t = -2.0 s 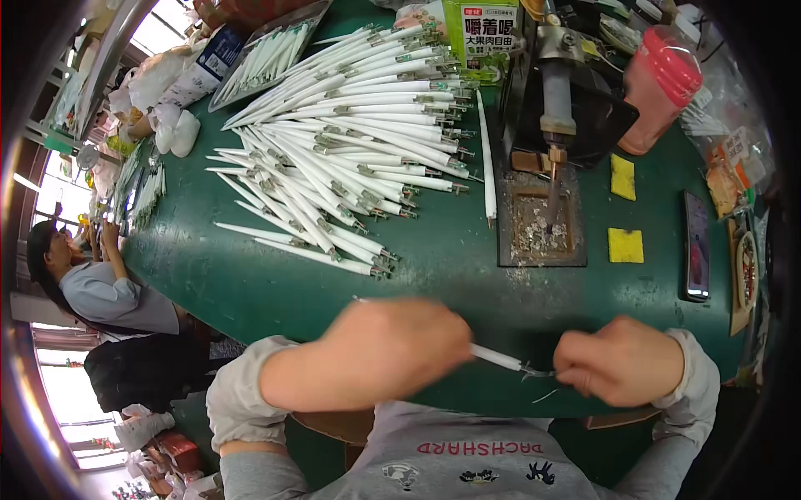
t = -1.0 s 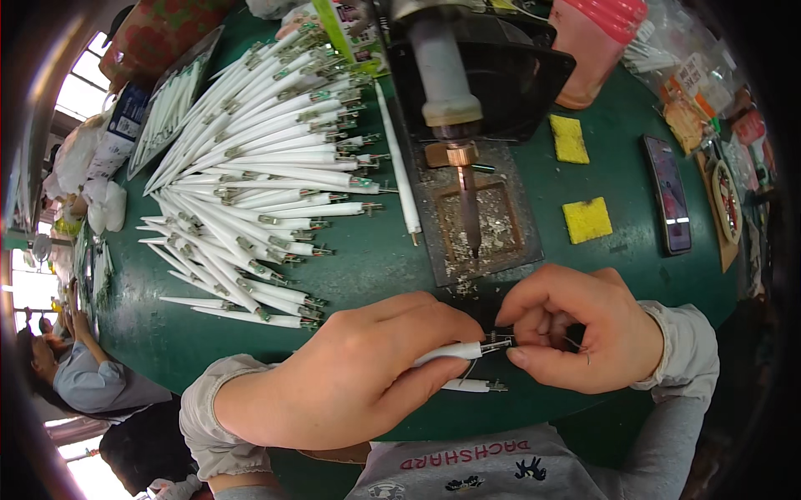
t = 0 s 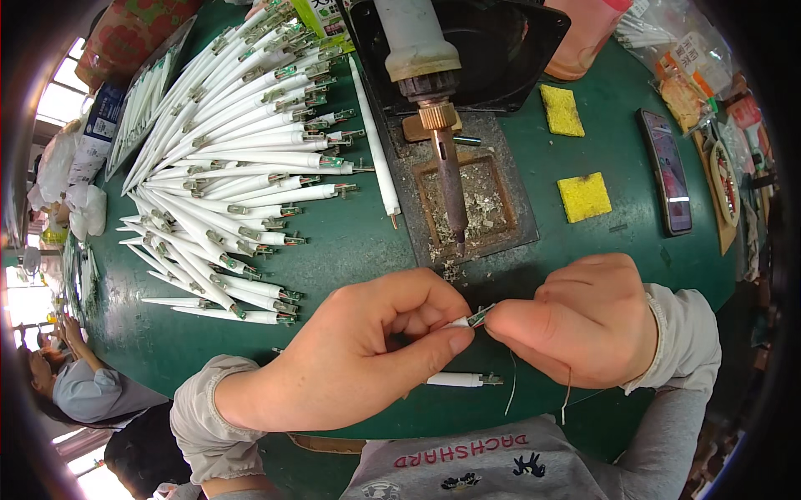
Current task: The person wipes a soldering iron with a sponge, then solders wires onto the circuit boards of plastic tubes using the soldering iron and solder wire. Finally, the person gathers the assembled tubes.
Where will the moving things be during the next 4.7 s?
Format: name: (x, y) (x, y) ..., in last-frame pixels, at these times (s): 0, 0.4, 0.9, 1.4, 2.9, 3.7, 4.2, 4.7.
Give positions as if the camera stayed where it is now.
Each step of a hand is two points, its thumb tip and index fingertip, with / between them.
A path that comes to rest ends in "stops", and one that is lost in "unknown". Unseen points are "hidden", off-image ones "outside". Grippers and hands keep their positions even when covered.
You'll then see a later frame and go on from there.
yellow sponge: (584, 197) (584, 197) (584, 197) (584, 197) (555, 222) (498, 218) (529, 202) (529, 174)
solder wire: (513, 375) (512, 379) (517, 362) (513, 336) (573, 263) (547, 295) (557, 267) (520, 345)
white plastic tube with circuit board: (453, 325) (455, 327) (420, 342) (422, 334) (466, 402) (486, 417) (475, 369) (459, 310)
left hand: (460, 339)/(461, 322) (462, 339)/(464, 325) (453, 344)/(457, 323) (453, 338)/(453, 324) (460, 408)/(466, 394) (464, 424)/(468, 413) (466, 444)/(479, 432) (461, 327)/(456, 326)
right hand: (525, 330)/(505, 303) (522, 340)/(502, 316) (520, 329)/(497, 302) (535, 368)/(532, 329) (587, 238)/(589, 216) (535, 239)/(543, 224) (562, 221)/(570, 195) (558, 355)/(550, 344)

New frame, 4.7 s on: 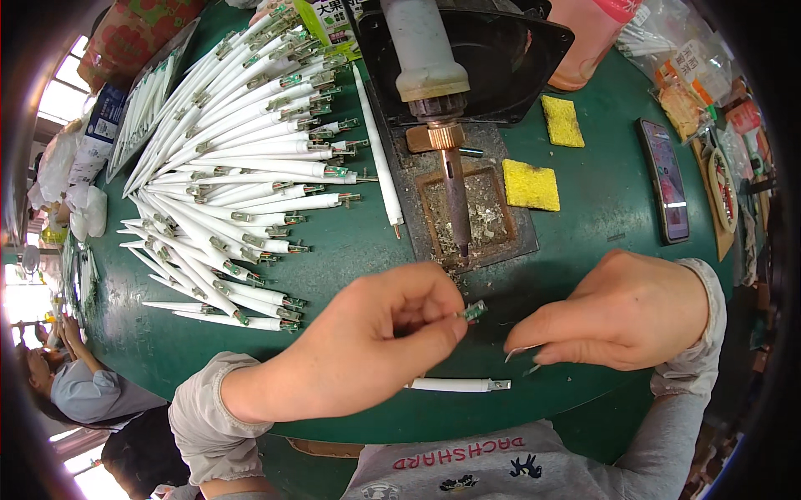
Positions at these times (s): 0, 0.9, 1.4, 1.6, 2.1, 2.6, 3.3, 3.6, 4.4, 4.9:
solder wire: (519, 351) (500, 264) (501, 269) (505, 262) (497, 330) (508, 297) (510, 304) (504, 324) (512, 314) (505, 283)
white plastic tube with circuit board: (461, 317) (451, 270) (458, 266) (387, 337) (471, 303) (477, 312) (409, 326) (397, 312) (397, 302) (396, 300)
left hand: (462, 334)/(458, 333) (444, 279)/(441, 271) (444, 278)/(445, 269) (439, 275)/(441, 270) (451, 314)/(462, 302) (462, 326)/(466, 317) (451, 321)/(446, 304) (444, 304)/(437, 290) (447, 294)/(437, 276) (447, 284)/(435, 274)
right hand: (556, 360)/(548, 350) (524, 281)/(533, 291) (520, 282)/(526, 290) (526, 278)/(529, 287) (513, 310)/(516, 306) (511, 317)/(511, 309) (513, 332)/(522, 295) (529, 332)/(535, 316) (529, 303)/(537, 306) (524, 290)/(542, 297)

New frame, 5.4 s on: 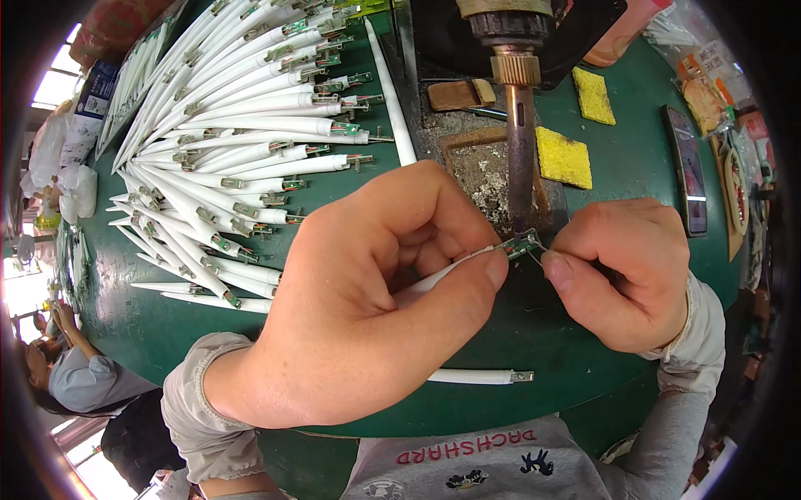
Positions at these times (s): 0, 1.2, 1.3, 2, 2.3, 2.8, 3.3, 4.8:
solder wire: (538, 256) (566, 282) (593, 254) (550, 271) (561, 292) (552, 302) (546, 362) (547, 246)
white plastic tube with circuit board: (419, 287) (455, 325) (348, 338) (382, 358) stops
white plastic tube with circuit board: hidden hidden hidden (314, 221) (304, 258) (457, 343) (422, 333) (492, 234)
left hand: (490, 273)/(474, 259) (471, 328)/(477, 316) (476, 361)/(485, 344) (289, 232)/(299, 209) (428, 336)/(466, 308) (470, 364)/(500, 324) (471, 342)/(474, 313) (470, 248)/(461, 236)
right hand: (556, 267)/(570, 271) (610, 234)/(602, 237) (613, 253)/(613, 264) (566, 286)/(571, 279) (560, 335)/(559, 301) (556, 344)/(557, 322) (541, 320)/(551, 314) (568, 259)/(577, 264)

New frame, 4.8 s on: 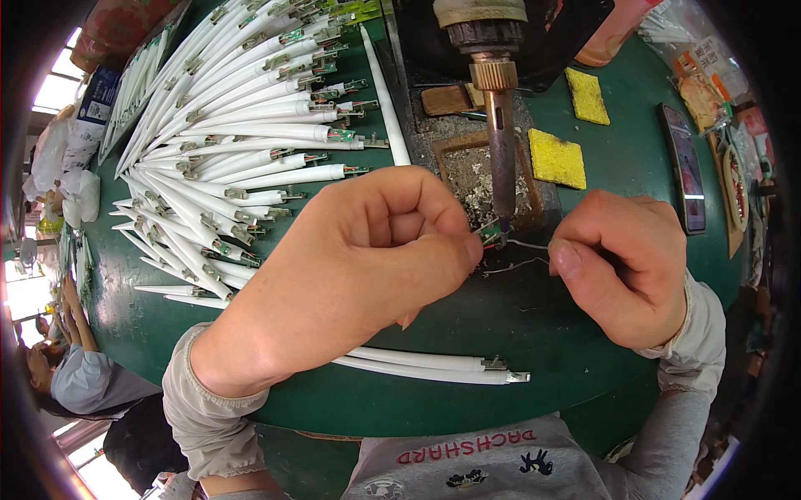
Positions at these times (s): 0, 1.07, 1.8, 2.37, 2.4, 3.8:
solder wire: (538, 247) (538, 245) (521, 288) (528, 271) (528, 271) (536, 306)
white plastic tube with circuit board: (482, 236) (491, 242) (486, 261) (502, 299) (502, 299) (421, 288)
left hand: (460, 250)/(451, 238) (480, 254)/(464, 239) (467, 274)/(464, 255) (485, 315)/(477, 303) (486, 317)/(477, 306) (464, 291)/(458, 270)
right hand: (559, 259)/(569, 264) (562, 255)/(569, 262) (541, 269)/(552, 263) (543, 317)/(531, 308) (543, 319)/(532, 310) (559, 311)/(568, 307)

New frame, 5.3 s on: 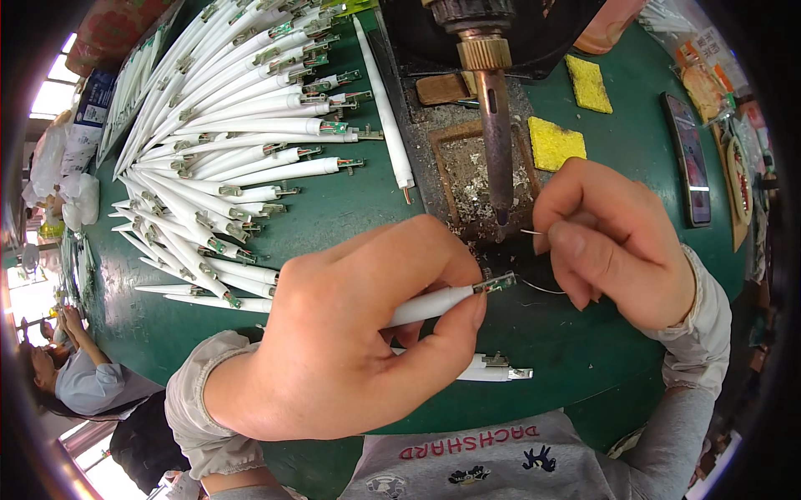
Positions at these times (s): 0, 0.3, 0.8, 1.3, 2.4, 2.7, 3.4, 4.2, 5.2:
solder wire: (538, 286) (539, 258) (554, 306) (550, 252) (539, 281) (538, 278) (529, 274) (530, 264) (524, 264)
white plastic tube with circuit board: (407, 311) (300, 339) (366, 334) stops
white plastic tube with circuit board: hidden hidden hidden (323, 195) (408, 333) (412, 333) (400, 290) (393, 280) (398, 268)
left hand: (448, 308)/(451, 285) (460, 324)/(469, 315) (223, 193)/(227, 173) (288, 219)/(290, 199) (458, 337)/(462, 308) (460, 338)/(465, 311) (456, 286)/(451, 266) (457, 274)/(449, 245) (460, 263)/(452, 232)
right hand: (555, 239)/(555, 244) (559, 249)/(573, 259) (550, 260)/(562, 264) (543, 303)/(561, 284) (532, 328)/(534, 303) (528, 322)/(534, 300) (555, 276)/(565, 269) (557, 255)/(560, 251) (550, 245)/(553, 240)

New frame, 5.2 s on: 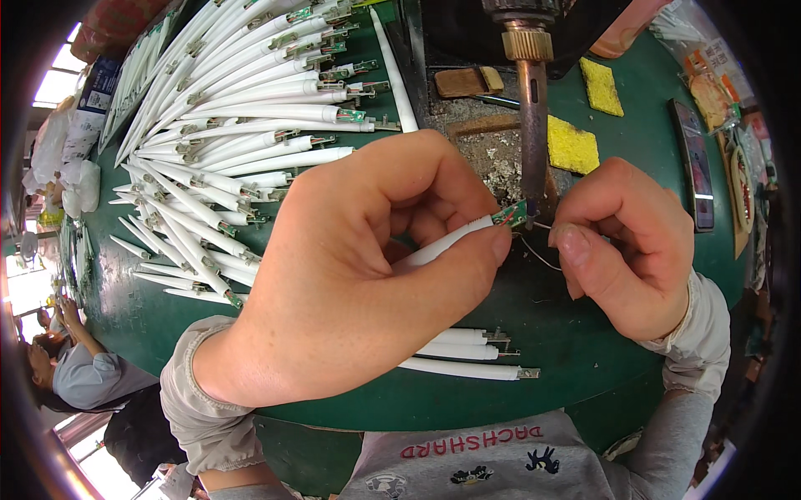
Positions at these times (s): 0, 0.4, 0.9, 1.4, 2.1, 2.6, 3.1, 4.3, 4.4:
solder wire: (541, 257) (540, 260) (551, 266) (568, 307) (563, 268) (558, 280) (550, 276) (533, 273) (534, 273)
white plastic tube with circuit board: (419, 257) (417, 261) (405, 264) (467, 325) stops
white plastic tube with circuit board: (275, 111) (275, 111) (275, 111) (275, 111) (232, 262) (427, 316) (435, 309) (440, 254) (480, 231)
left hand: (479, 255)/(472, 223) (483, 258)/(475, 225) (464, 255)/(464, 232) (447, 306)/(457, 278) (434, 302)/(477, 279) (474, 327)/(479, 295) (478, 320)/(482, 295) (486, 268)/(473, 231) (484, 261)/(466, 225)
right hand: (568, 240)/(569, 236) (571, 239)/(569, 235) (575, 238)/(576, 231) (572, 266)/(578, 265) (559, 311)/(565, 279) (547, 314)/(551, 286) (542, 308)/(549, 275) (564, 252)/(569, 246) (568, 260)/(570, 248)

